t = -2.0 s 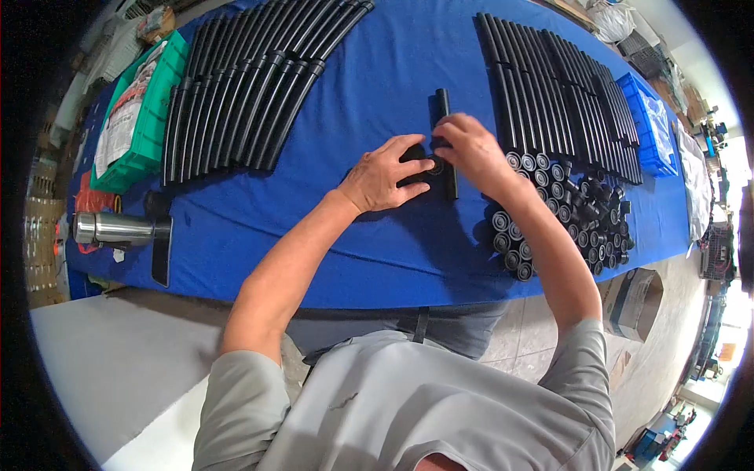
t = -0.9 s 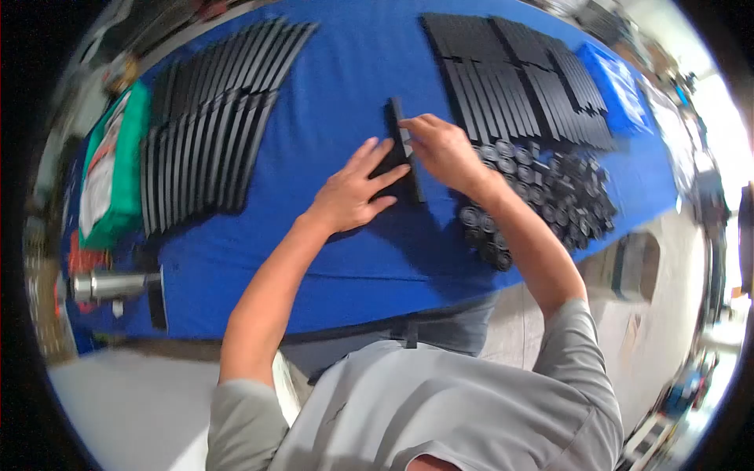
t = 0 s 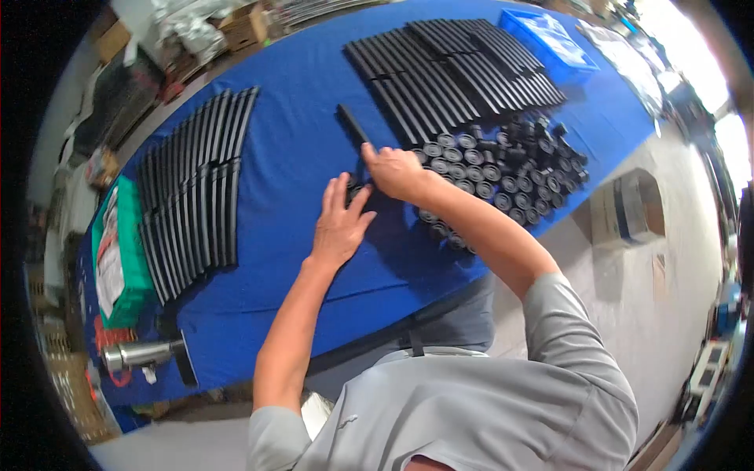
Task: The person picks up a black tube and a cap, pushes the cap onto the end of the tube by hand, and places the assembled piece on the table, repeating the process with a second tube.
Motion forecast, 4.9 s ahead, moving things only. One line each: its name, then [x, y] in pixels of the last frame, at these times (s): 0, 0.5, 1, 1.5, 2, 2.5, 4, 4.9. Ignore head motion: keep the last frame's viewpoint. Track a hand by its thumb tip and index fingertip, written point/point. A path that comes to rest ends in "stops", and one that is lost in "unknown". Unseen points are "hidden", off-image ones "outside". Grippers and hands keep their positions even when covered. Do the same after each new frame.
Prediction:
black round plastic cap: hidden hidden hidden [539, 131] [370, 216] stops
black round plastic cap: hidden hidden hidden hidden hidden hidden [464, 142] [367, 172]
left hand: [370, 214]/[367, 187] [374, 213]/[370, 185] [372, 213]/[369, 185] [373, 215]/[356, 178] [334, 193]/[317, 177] [336, 194]/[320, 179] [333, 191]/[321, 180] [330, 192]/[318, 181]
right hand: [380, 173]/[370, 142] [536, 142]/[534, 121] [530, 153]/[540, 144] [527, 138]/[530, 116] [377, 227]/[378, 211] [399, 202]/[387, 189] [474, 153]/[470, 131] [458, 137]/[453, 127]

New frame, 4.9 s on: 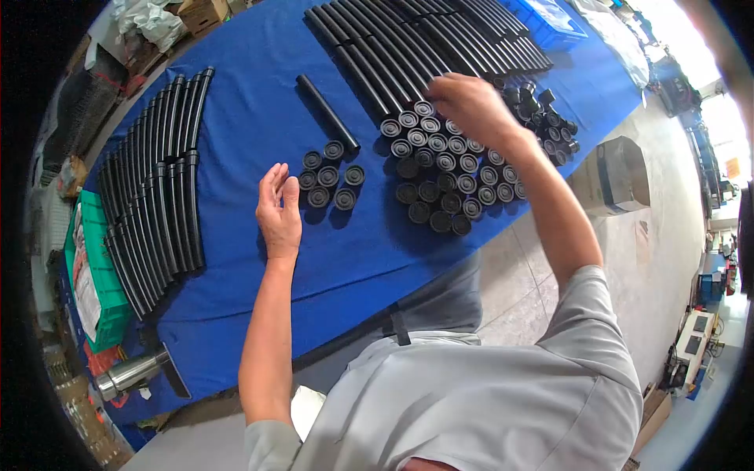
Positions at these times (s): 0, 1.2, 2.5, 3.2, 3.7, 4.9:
right hand: [437, 105]/[430, 94] [456, 99]/[455, 89] [475, 110]/[463, 98] [476, 83]/[472, 77] [479, 106]/[469, 97] [494, 144]/[481, 131]

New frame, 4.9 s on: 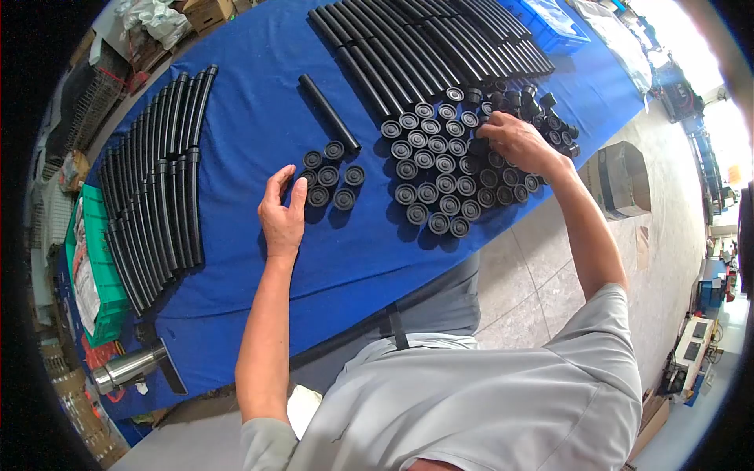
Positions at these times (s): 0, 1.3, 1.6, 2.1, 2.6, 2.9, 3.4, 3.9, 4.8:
right hand: [494, 146]/[482, 134] [494, 122]/[492, 112] [493, 120]/[494, 113] [495, 119]/[496, 112] [495, 123]/[496, 116] [498, 126]/[499, 122] [492, 127]/[493, 123] [478, 95]/[476, 86] [519, 129]/[512, 121]

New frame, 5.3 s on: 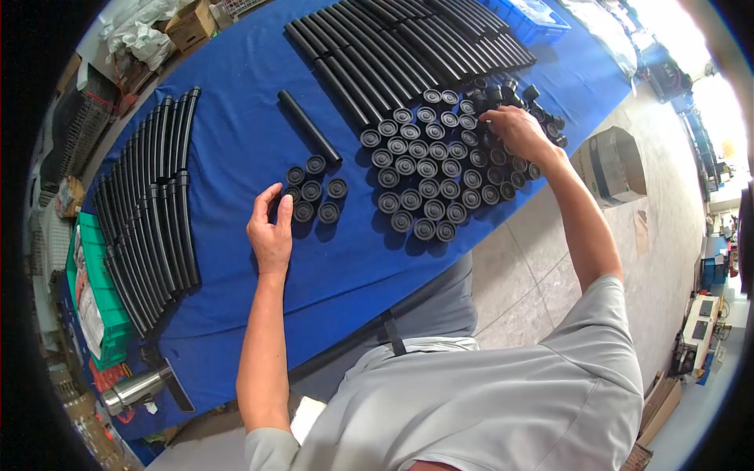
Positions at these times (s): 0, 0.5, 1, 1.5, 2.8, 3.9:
right hand: [496, 127]/[483, 120] [486, 126]/[481, 122] [490, 102]/[480, 91] [483, 103]/[479, 97] [544, 106]/[546, 94] [524, 81]/[519, 63]

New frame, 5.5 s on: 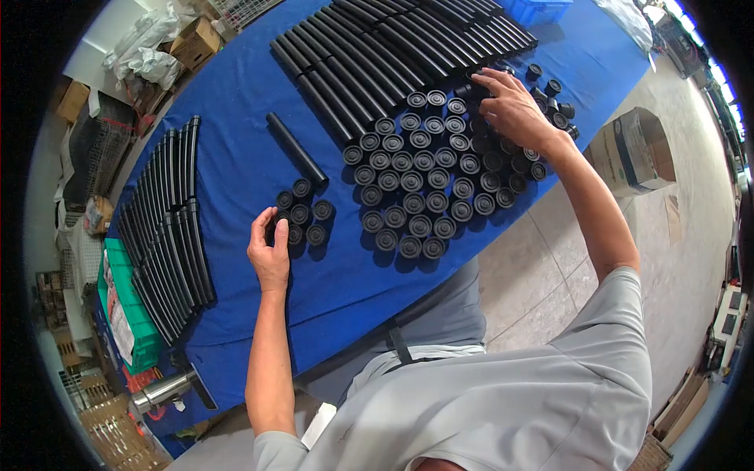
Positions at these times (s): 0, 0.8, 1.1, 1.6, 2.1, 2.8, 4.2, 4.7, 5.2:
right hand: [488, 113]/[487, 107] [463, 95]/[474, 84] [461, 91]/[466, 82] [483, 74]/[482, 69] [501, 132]/[513, 128] [532, 116]/[540, 114] [510, 97]/[519, 84] [510, 99]/[523, 88] [536, 59]/[544, 52]

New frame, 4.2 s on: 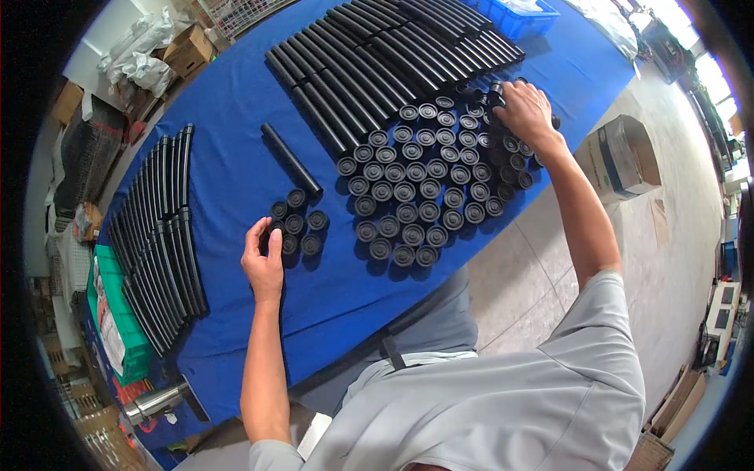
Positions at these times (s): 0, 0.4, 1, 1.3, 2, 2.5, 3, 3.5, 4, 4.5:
right hand: [498, 109]/[507, 97] [498, 111]/[511, 101] [523, 73]/[531, 65] [510, 86]/[507, 73] [493, 87]/[506, 85] [490, 72]/[499, 70] [478, 86]/[483, 81] [463, 92]/[475, 82] [468, 92]/[467, 77] [469, 62]/[468, 72]

